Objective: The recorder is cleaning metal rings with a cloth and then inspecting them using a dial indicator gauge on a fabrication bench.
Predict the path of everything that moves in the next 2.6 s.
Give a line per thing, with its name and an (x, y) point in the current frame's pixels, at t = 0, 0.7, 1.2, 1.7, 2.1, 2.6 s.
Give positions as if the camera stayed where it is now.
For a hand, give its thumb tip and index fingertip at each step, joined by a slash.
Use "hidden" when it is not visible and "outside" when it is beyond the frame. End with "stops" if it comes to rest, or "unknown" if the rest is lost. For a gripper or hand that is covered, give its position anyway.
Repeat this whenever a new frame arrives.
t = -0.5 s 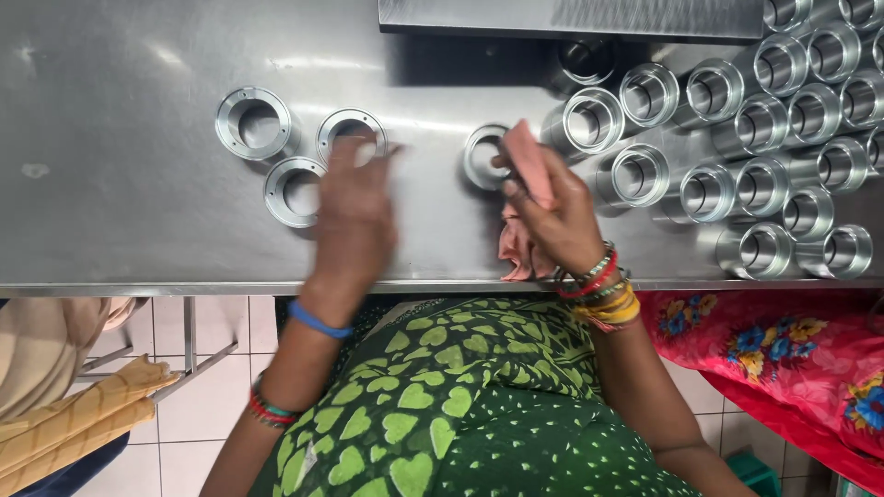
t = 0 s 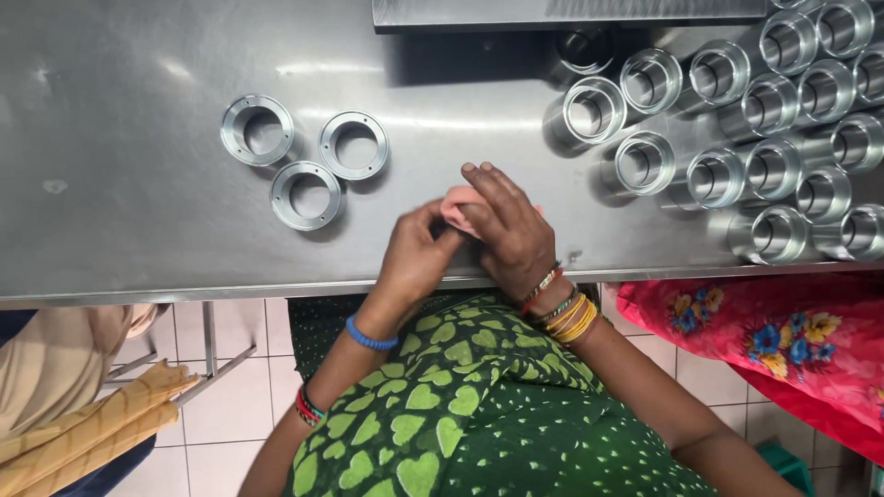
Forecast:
pink cloth: (461, 210) (497, 262) (513, 243) (502, 253) (623, 195) (620, 212)
steel ring: (463, 225) (493, 217) (477, 193) (453, 219) (418, 219) (372, 218)
steel ring: (591, 110) (591, 110) (591, 110) (591, 110) (591, 110) (531, 175)
left hand: (472, 225)/(470, 207) (488, 264)/(485, 241) (466, 230)/(441, 139) (428, 213)/(426, 182) (389, 190)/(425, 170) (515, 203)/(527, 195)
right hand: (480, 223)/(460, 194) (500, 213)/(483, 183) (493, 227)/(505, 167) (492, 234)/(491, 196) (621, 166)/(628, 143) (643, 183)/(641, 146)

